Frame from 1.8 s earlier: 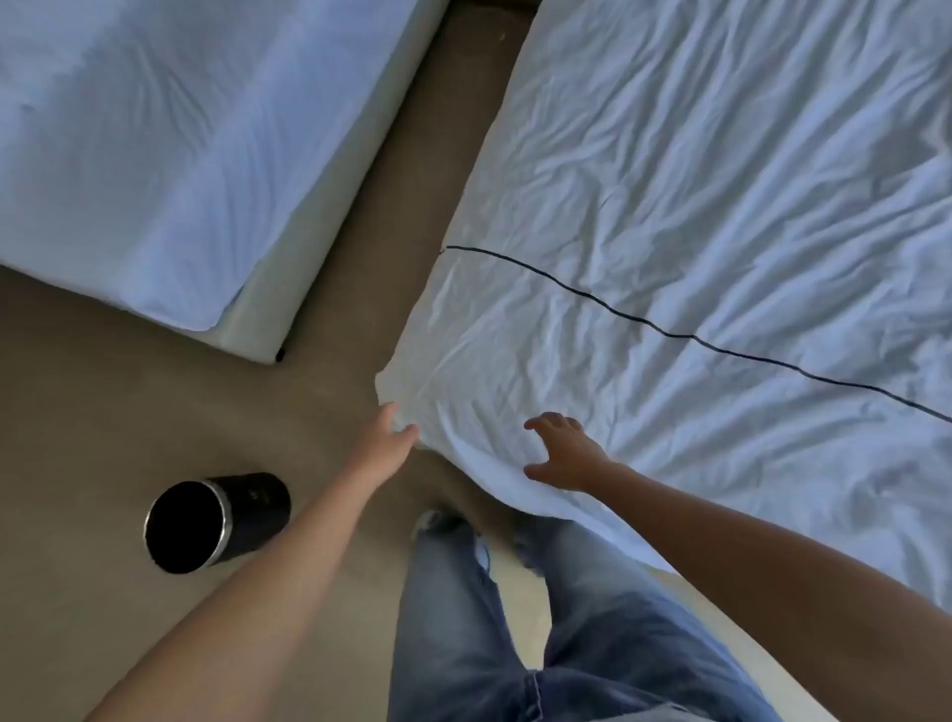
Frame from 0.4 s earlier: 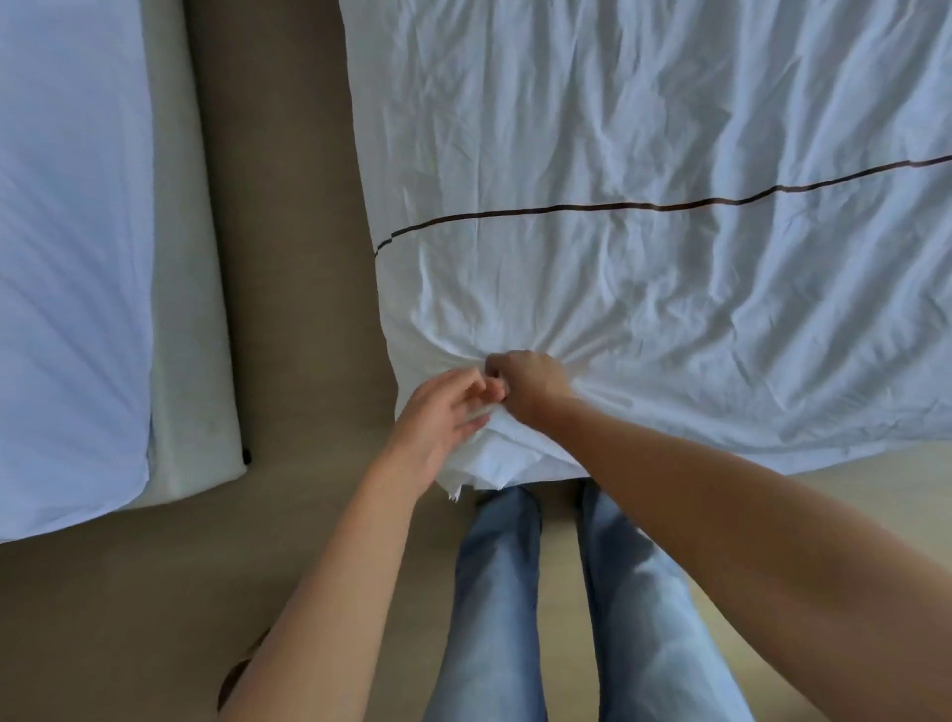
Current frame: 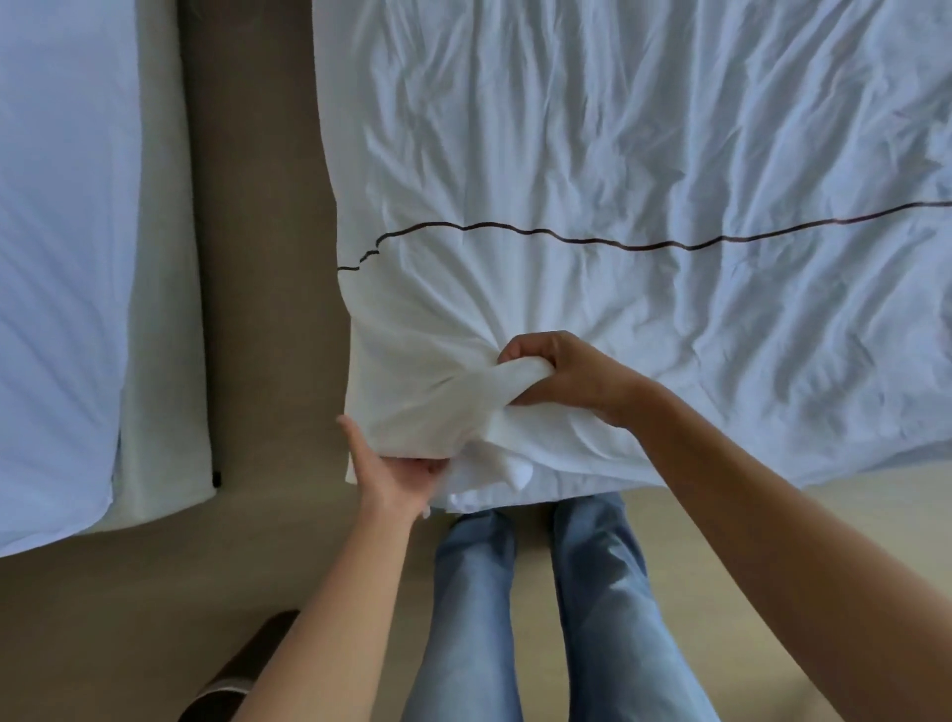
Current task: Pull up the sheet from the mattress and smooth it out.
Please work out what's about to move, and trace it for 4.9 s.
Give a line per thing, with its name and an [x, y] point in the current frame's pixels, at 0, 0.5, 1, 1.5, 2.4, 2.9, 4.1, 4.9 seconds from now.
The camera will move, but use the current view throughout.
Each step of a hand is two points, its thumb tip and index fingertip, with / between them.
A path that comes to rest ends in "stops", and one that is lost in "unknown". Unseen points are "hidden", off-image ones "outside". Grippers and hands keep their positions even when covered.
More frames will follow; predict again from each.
white duvet with a dark stripe: [625, 223] [684, 177] [749, 157] [930, 89] outside outside outside outside
left hand: [346, 407]/[416, 403] [338, 298]/[303, 286] [555, 433]/[509, 355] [836, 308]/[834, 247] [701, 402]/[702, 368] [680, 524]/[712, 473] [832, 473]/[769, 434] [775, 471]/[726, 433]
right hand: [505, 407]/[498, 384] [483, 383]/[487, 354] [588, 276]/[585, 275] outside outside outside outside outside

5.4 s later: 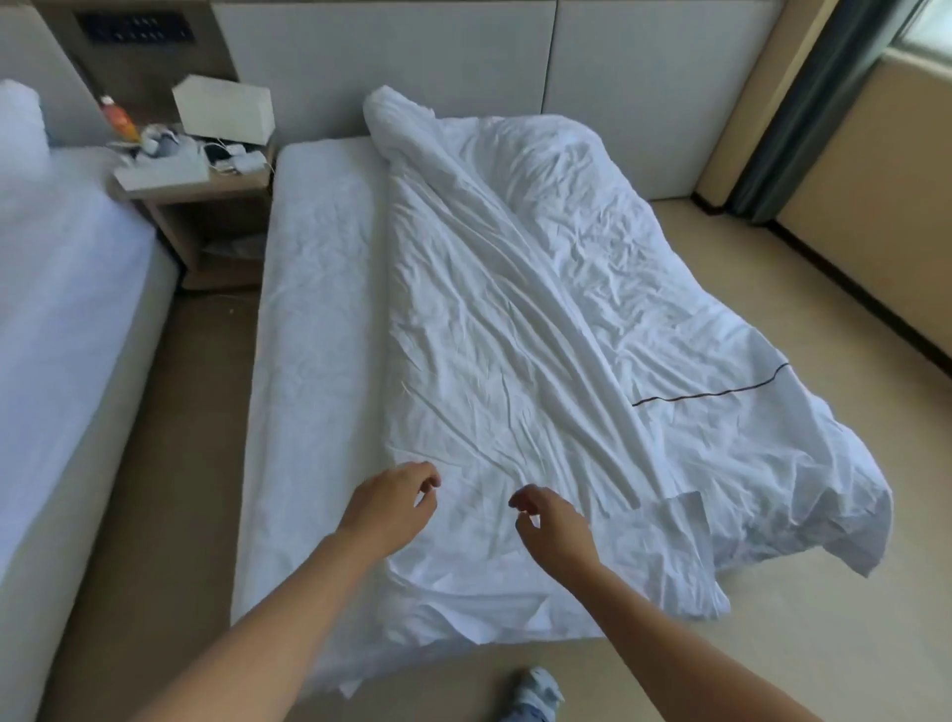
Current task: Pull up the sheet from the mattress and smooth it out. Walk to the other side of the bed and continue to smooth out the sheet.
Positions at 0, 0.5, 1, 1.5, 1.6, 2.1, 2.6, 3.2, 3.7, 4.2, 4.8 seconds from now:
left hand: [431, 482]/[436, 476] outside/[9, 672] [191, 651]/[210, 586] [732, 541]/[725, 489] [804, 544]/[793, 494] outside/[938, 424] outside [869, 259]/[845, 251] [769, 153]/[756, 152] [660, 117]/[648, 119] [536, 120]/[535, 122]
right hand: [524, 513]/[510, 500] [178, 673]/[186, 636] [308, 643]/[319, 597] [794, 609]/[789, 568] [879, 616]/[854, 570] outside outside [924, 256]/[898, 253] [803, 157]/[787, 159] [673, 106]/[661, 111] [539, 102]/[532, 108]

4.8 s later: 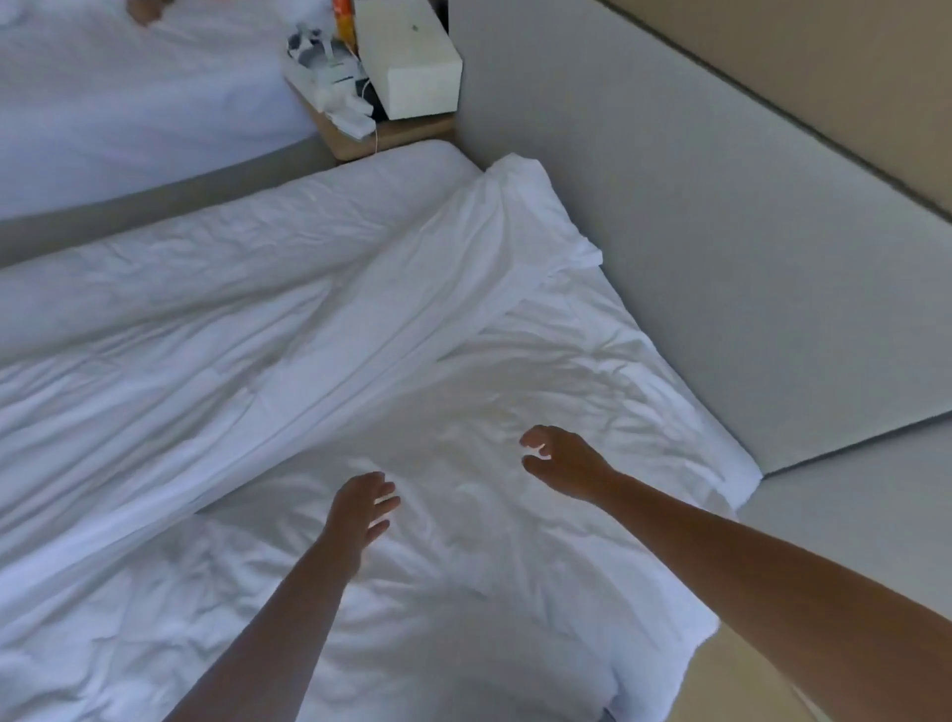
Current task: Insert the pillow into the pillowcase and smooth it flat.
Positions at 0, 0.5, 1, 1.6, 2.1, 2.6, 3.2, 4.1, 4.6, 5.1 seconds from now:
white duvet with a dark stripe: [327, 462] [327, 462] [391, 405] [411, 435] [410, 484] [405, 498] [426, 499] [473, 643] [489, 680] outside
left hand: [383, 478]/[389, 477] [362, 378]/[378, 400] [317, 341]/[328, 341] [370, 383]/[357, 376] [394, 442]/[376, 433] [418, 522]/[419, 522] outside outside unknown
right hand: [522, 460]/[519, 446] [509, 290]/[517, 304] [521, 238]/[522, 246] [613, 294]/[605, 296] [641, 368]/[635, 375] [671, 452]/[659, 449] [678, 703]/[653, 710] [795, 658]/[787, 653] unknown

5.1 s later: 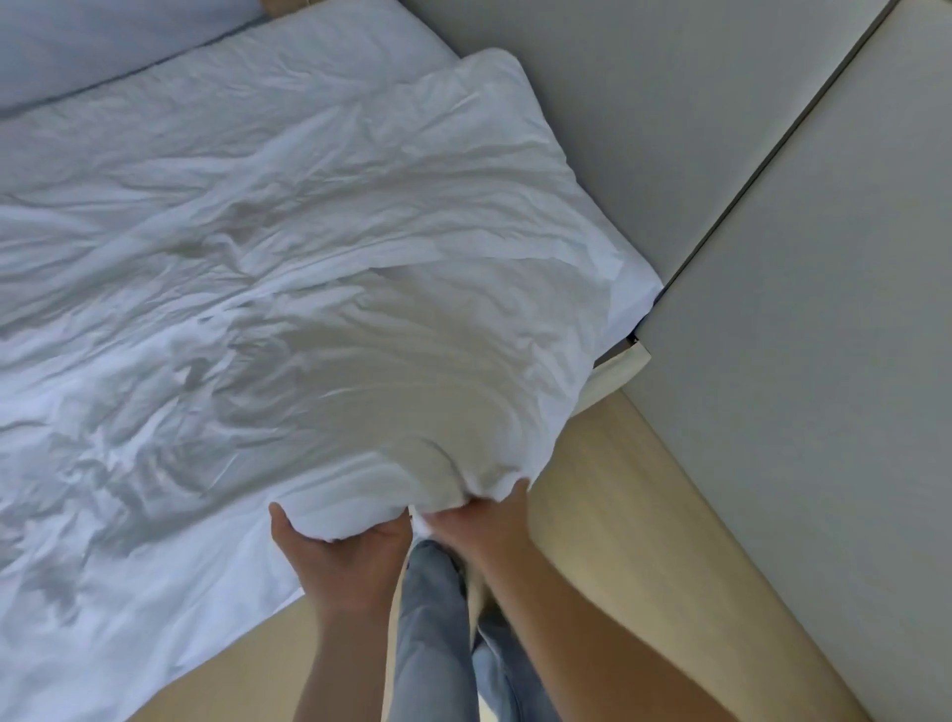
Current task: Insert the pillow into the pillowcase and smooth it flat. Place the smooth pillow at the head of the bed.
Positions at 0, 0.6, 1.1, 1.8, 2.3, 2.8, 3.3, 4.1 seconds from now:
white duvet with a dark stripe: [283, 357] [241, 297] [201, 136] [363, 185] [379, 198] [369, 201] [365, 192] [365, 192]
left hand: [446, 464]/[451, 436] [105, 352]/[141, 323] [55, 30]/[77, 58] [286, 120]/[288, 137] [325, 178]/[302, 166] [330, 179]/[312, 170] [387, 195]/[376, 191] [209, 348]/[192, 329]

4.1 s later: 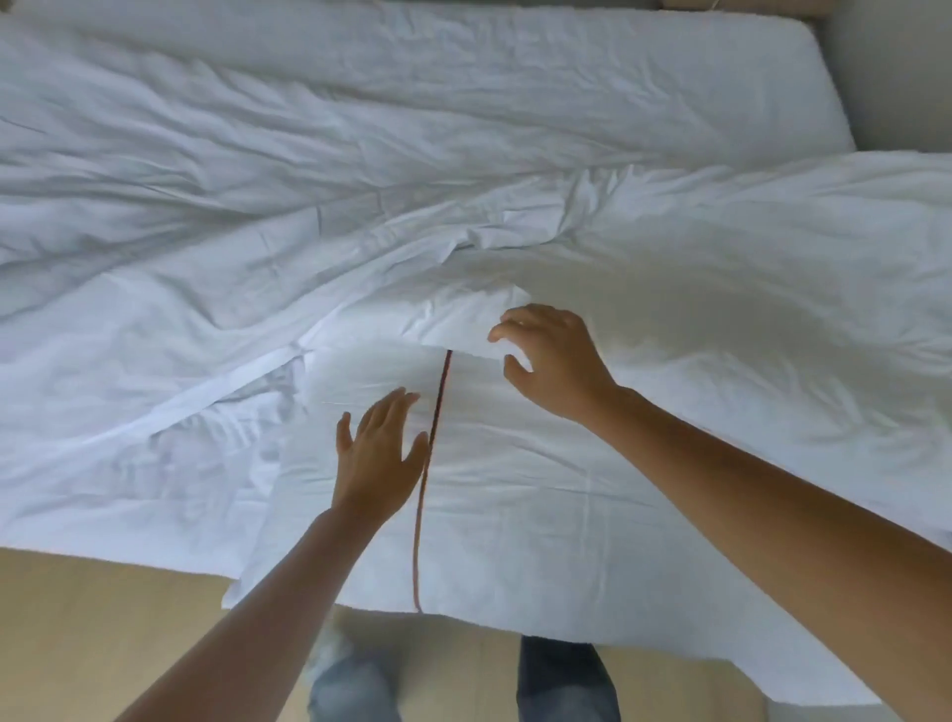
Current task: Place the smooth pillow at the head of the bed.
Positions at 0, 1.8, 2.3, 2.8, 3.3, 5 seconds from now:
white duvet with a dark stripe: [387, 268] outside outside [4, 115] outside [58, 160]
left hand: [422, 432]/[416, 392] outside outside outside outside outside
right hand: [512, 359]/[497, 343] outside outside [14, 61]/[49, 53] outside/[29, 61] outside

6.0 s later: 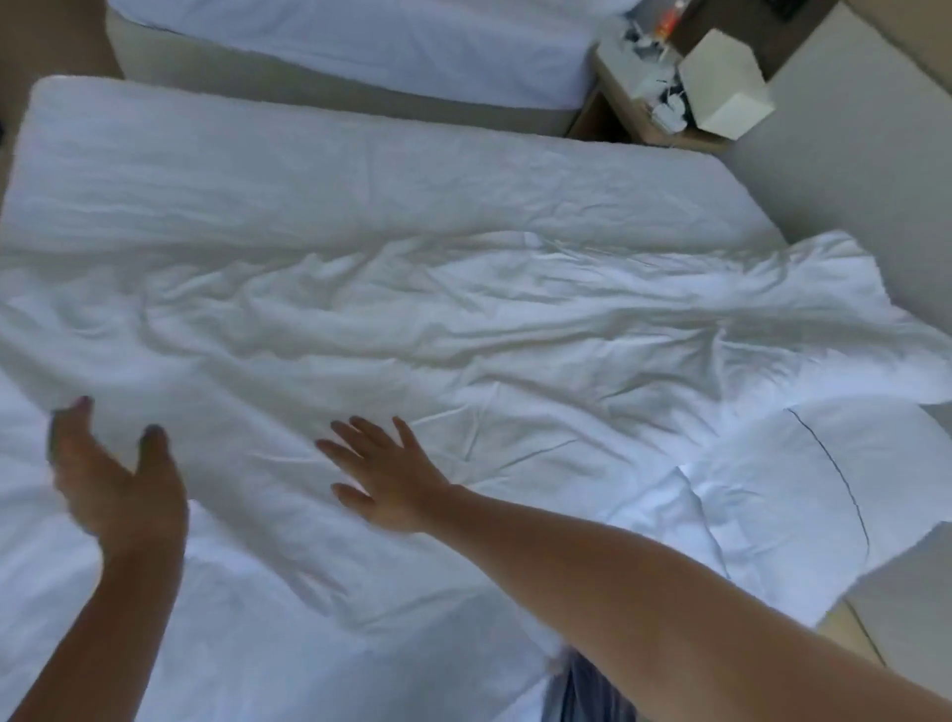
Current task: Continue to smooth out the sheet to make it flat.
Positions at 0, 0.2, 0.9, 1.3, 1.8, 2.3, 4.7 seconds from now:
white duvet with a dark stripe: [461, 402] [461, 402] [579, 388] [622, 320] [588, 376] [595, 347] [720, 377]
left hand: [159, 416]/[99, 393] [426, 403]/[404, 356] [559, 272]/[540, 248] unknown
right hand: [338, 484]/[327, 438] [519, 390]/[515, 355] [653, 298]/[651, 277] [713, 234]/[713, 218] [621, 270]/[625, 259] [618, 314]/[616, 299] unknown

